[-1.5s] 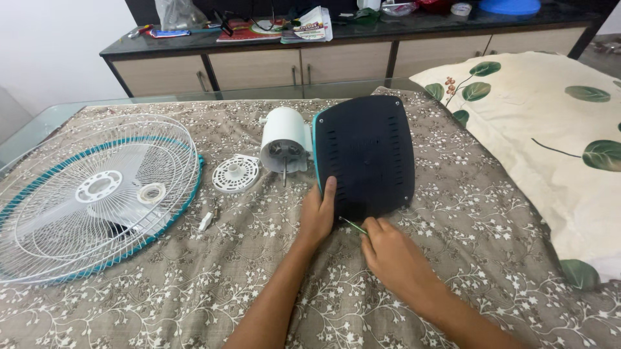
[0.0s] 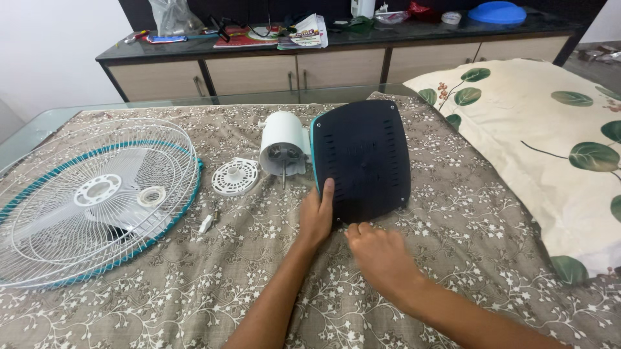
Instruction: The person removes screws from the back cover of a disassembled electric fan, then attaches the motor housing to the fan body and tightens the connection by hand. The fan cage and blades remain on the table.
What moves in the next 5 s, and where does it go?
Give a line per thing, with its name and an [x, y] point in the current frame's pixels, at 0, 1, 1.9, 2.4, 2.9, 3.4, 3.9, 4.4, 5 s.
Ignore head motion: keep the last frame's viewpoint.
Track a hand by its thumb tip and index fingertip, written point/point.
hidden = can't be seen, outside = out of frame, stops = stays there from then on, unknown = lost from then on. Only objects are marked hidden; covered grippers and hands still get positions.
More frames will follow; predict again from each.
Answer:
left hand: [328, 180]/[332, 197] [328, 179]/[330, 196] [326, 180]/[333, 191] [329, 180]/[331, 185] [326, 181]/[330, 193] [327, 180]/[328, 191] [326, 180]/[328, 193] [325, 179]/[327, 185] [324, 179]/[329, 193]
right hand: [357, 239]/[358, 234] [367, 232]/[360, 224] [346, 235]/[350, 231] [352, 232]/[360, 235] [349, 233]/[356, 244] [350, 225]/[347, 238] [356, 236]/[357, 233] [345, 230]/[349, 240] [343, 227]/[339, 233]

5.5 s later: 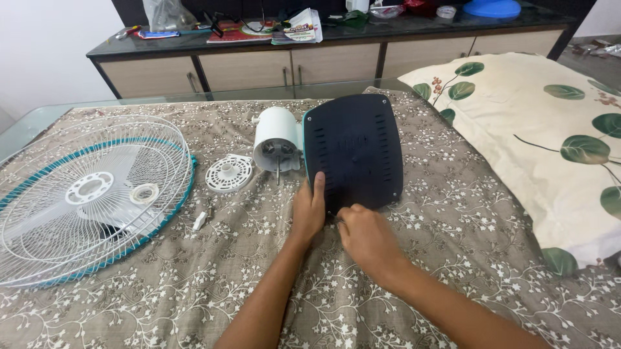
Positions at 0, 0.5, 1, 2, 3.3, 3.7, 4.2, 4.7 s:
turquoise fan stand with black bottom cover: [352, 156] [352, 152] [356, 156] [347, 160] [417, 131] [414, 132] [410, 136] [413, 138]
green screwdriver: [343, 225] [344, 221] [344, 217] [477, 172] [495, 180] stops
left hand: [318, 173]/[321, 179] [316, 172]/[318, 182] [321, 175]/[322, 175] [321, 176]/[322, 176] [307, 165]/[316, 162] [301, 142]/[298, 154] [283, 130]/[292, 149] [273, 129]/[278, 136]
right hand: [344, 224]/[345, 224] [340, 220]/[340, 219] [347, 217]/[351, 215] [476, 157]/[479, 153] [426, 173]/[449, 143] [423, 174]/[442, 148] [417, 179]/[448, 143] [409, 181]/[452, 142]

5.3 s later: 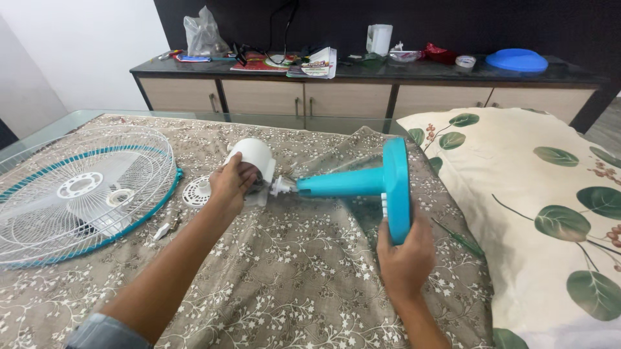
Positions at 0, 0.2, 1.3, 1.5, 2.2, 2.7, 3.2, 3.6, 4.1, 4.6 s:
turquoise fan stand with black bottom cover: [384, 185] [392, 194] [385, 214] stops
white fan motor housing: [250, 166] [237, 171] [224, 209] [224, 207] [214, 203] [208, 203] [204, 204] [207, 202] stops
left hand: [238, 154]/[241, 159] [217, 163]/[222, 169] [263, 229]/[269, 236] [261, 217]/[270, 229] [250, 211]/[274, 213] [254, 212]/[273, 208] [249, 210]/[273, 207] [246, 207]/[280, 207] [258, 212]/[282, 216] [256, 212]/[283, 209]
right hand: [384, 221]/[414, 201] [397, 221]/[427, 208] [351, 247]/[347, 241] [315, 264]/[312, 252] [318, 265]/[319, 256] [312, 268]/[313, 261] [281, 207]/[281, 196] [260, 208]/[262, 202] [262, 219]/[261, 214] [260, 212]/[256, 195]

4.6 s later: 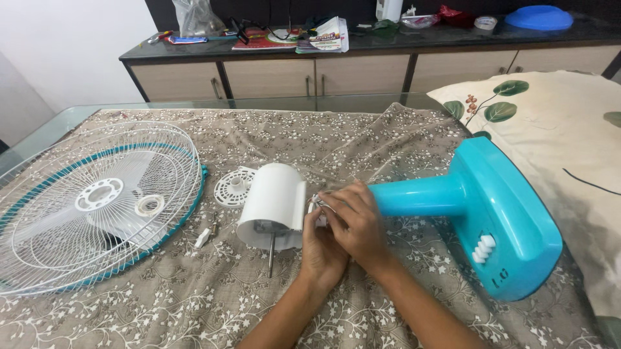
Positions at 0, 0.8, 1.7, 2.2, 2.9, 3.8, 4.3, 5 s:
left hand: [316, 210]/[340, 204] [313, 204]/[341, 202] [318, 206]/[345, 207] [319, 208]/[340, 207] [322, 208]/[338, 209] [324, 206]/[343, 203] [332, 212]/[356, 232] [322, 212]/[321, 196]
right hand: [325, 211]/[321, 193] [327, 211]/[325, 200] [329, 203]/[336, 206] [338, 212]/[332, 201] [335, 211]/[335, 203] [335, 207]/[336, 202] [336, 207]/[336, 200] [334, 204]/[335, 197]

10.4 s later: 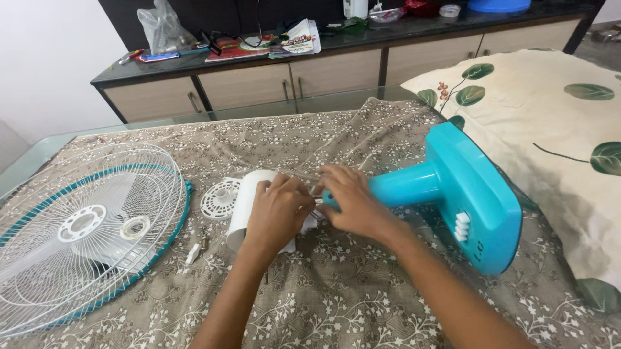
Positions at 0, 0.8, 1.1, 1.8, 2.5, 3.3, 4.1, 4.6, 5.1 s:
left hand: [308, 209]/[311, 208] [308, 205]/[311, 207] [307, 204]/[311, 208] [305, 205]/[310, 207] [307, 206]/[311, 208] [310, 206]/[310, 203] [310, 205]/[310, 201] [310, 207]/[310, 204] [311, 197]/[307, 195]
right hand: [325, 207]/[320, 193] [319, 206]/[319, 198] [321, 193]/[323, 187] [323, 203]/[319, 194] [325, 192]/[327, 185] [317, 202]/[321, 198] [319, 202]/[318, 196] [319, 199]/[318, 196] [340, 189]/[345, 187]

